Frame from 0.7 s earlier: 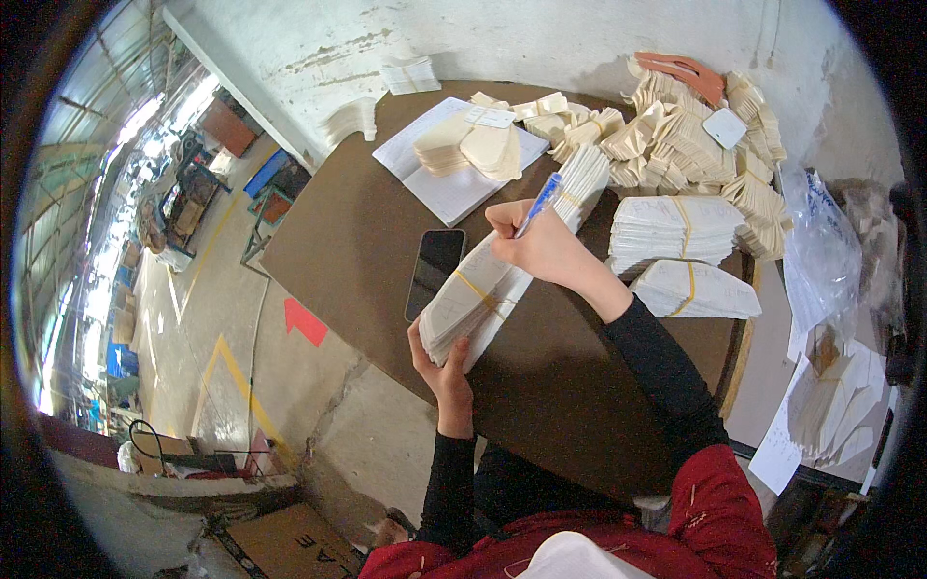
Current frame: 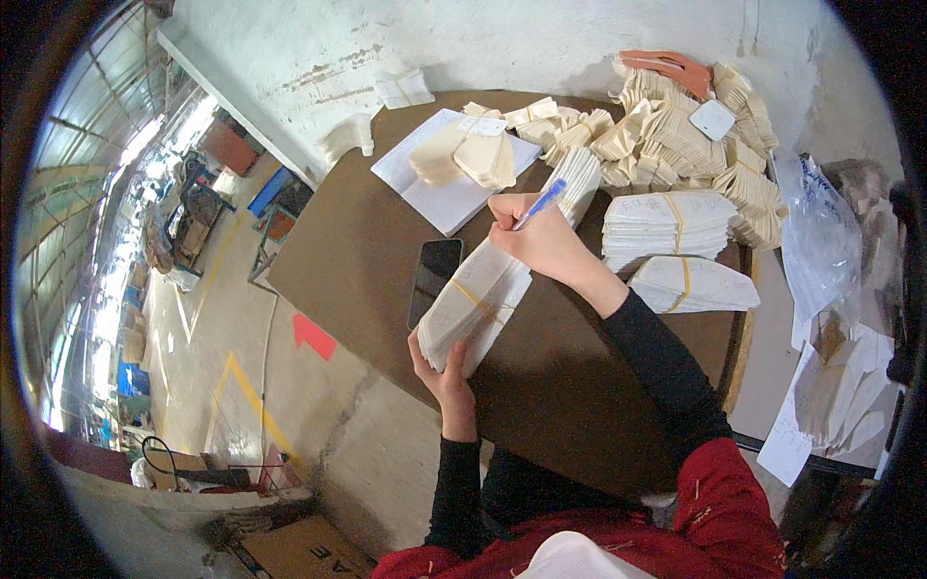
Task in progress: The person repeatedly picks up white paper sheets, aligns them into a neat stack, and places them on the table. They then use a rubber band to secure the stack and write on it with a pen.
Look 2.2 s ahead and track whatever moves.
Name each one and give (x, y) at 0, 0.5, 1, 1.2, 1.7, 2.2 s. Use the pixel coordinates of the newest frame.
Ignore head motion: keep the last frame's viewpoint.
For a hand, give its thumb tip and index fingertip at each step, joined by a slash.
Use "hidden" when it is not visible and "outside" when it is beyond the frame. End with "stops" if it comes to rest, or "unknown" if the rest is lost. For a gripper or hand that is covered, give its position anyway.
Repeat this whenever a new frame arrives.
blue ballpoint pen: (540, 204) (540, 200) (545, 192) (542, 193) (616, 152) (904, 255)
left hand: (459, 339)/(430, 321) (459, 341)/(430, 322) (459, 341)/(430, 321) (459, 341)/(430, 321) (457, 338)/(426, 319) (385, 317)/(382, 305)
right hand: (499, 236)/(511, 231) (499, 233)/(514, 229) (503, 226)/(522, 223) (506, 223)/(526, 218) (541, 170)/(573, 181) unknown

